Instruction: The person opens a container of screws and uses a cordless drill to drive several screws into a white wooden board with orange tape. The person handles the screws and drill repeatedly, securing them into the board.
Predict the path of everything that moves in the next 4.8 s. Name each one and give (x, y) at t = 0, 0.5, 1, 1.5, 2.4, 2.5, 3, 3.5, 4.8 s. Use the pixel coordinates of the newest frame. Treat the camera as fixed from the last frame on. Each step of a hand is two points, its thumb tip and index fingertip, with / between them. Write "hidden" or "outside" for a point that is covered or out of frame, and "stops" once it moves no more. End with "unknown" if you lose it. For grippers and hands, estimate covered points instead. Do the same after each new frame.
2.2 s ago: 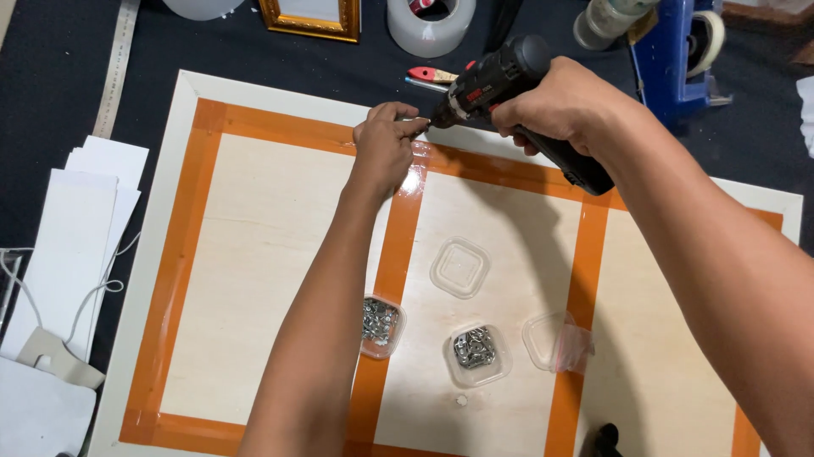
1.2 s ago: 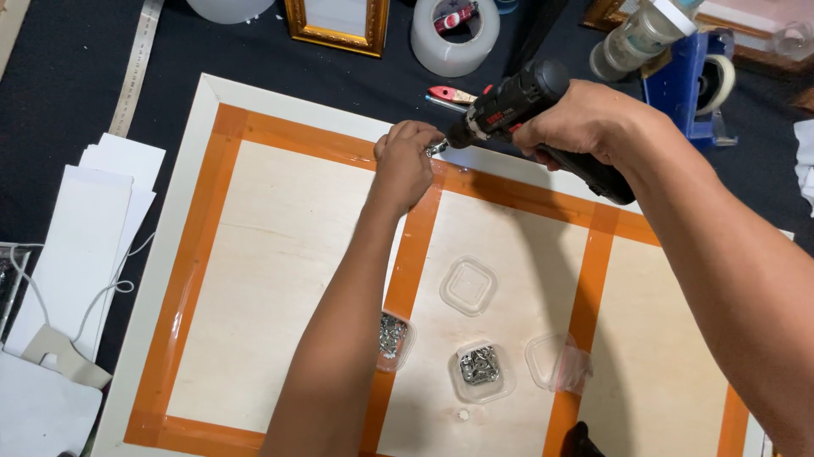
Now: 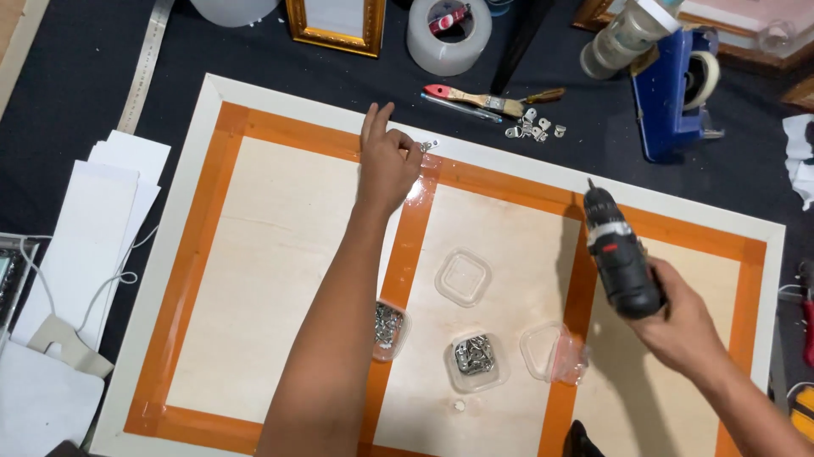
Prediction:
black cordless drill: (623, 264) (655, 280) (542, 161) (509, 144) (482, 112) (478, 111) (467, 115) (487, 129) outside
left hand: (415, 143)/(412, 158) (420, 142)/(417, 159) (414, 150)/(416, 157) (413, 152)/(413, 161) (409, 145)/(409, 161) (410, 145)/(410, 162) (409, 145)/(411, 153) (401, 150)/(390, 129) outside
right hand: (621, 308)/(626, 264) (641, 317)/(668, 280) (509, 188)/(526, 203) (489, 167)/(513, 182) (456, 140)/(473, 144) (453, 129)/(460, 134) (444, 136)/(455, 141) (464, 139)/(467, 144) outside

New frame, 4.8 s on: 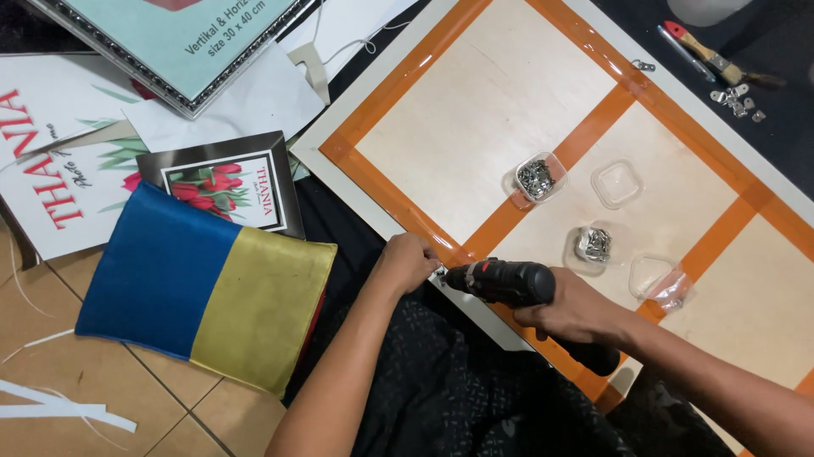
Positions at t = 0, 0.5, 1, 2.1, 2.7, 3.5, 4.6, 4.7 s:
black cordless drill: (524, 289) (489, 292) (481, 287) (694, 384) (721, 383) stops
clear plastic tub of screws: (535, 180) (535, 180) (535, 180) (539, 182) (563, 247) (566, 228) stops
clear plastic tub of metal hangers: (593, 246) (593, 246) (593, 246) (593, 246) (605, 249) (610, 245) (615, 253) (609, 253)
clear square plastic lid: (617, 183) (617, 183) (617, 183) (617, 183) (617, 183) (617, 183) (617, 245) (610, 246)
left hand: (436, 263)/(435, 262) (434, 255)/(435, 264) (436, 259)/(438, 261) (550, 203)/(531, 153) (562, 278)/(561, 218) (565, 257)/(565, 207) (554, 255)/(571, 209) (554, 255)/(575, 206)
right hand: (507, 317)/(516, 324) (495, 321)/(509, 310) (502, 313)/(504, 298) (681, 411)/(719, 393) (604, 292)/(626, 218) (645, 206)/(641, 199) (581, 277)/(604, 233) (589, 269)/(598, 235)

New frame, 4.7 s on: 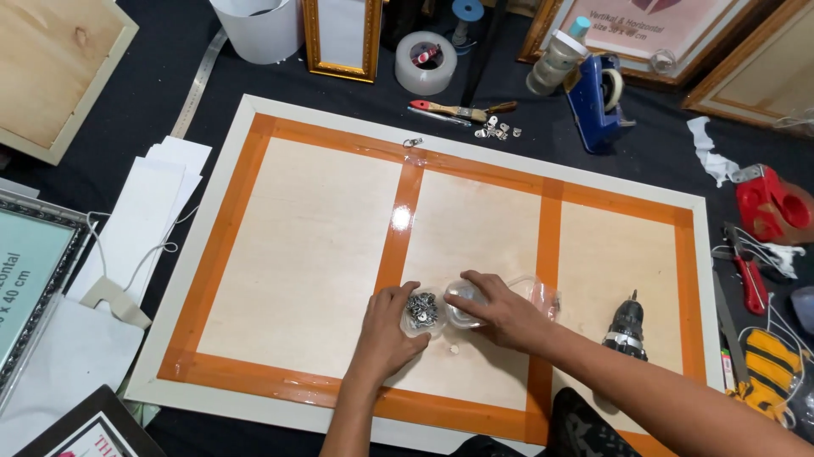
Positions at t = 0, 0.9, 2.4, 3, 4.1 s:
clear plastic tub of screws: (424, 311) (475, 272) (552, 162) stops
clear plastic tub of metal hangers: (466, 308) (461, 263) (560, 126) stops
clear square plastic lid: (464, 301) (477, 270) (556, 157) stops
yellow cloth with black stripes: (769, 359) (769, 359) (768, 352) outside outside
white cord: (783, 324) (783, 324) (783, 324) (783, 324) (716, 353)
left hand: (425, 336)/(417, 283) (459, 311)/(418, 254) (449, 328)/(421, 285) (690, 381)/(682, 334) (808, 287)/(805, 317)
right hand: (465, 326)/(448, 299) (475, 300)/(460, 258) (784, 364)/(777, 361) outside outside

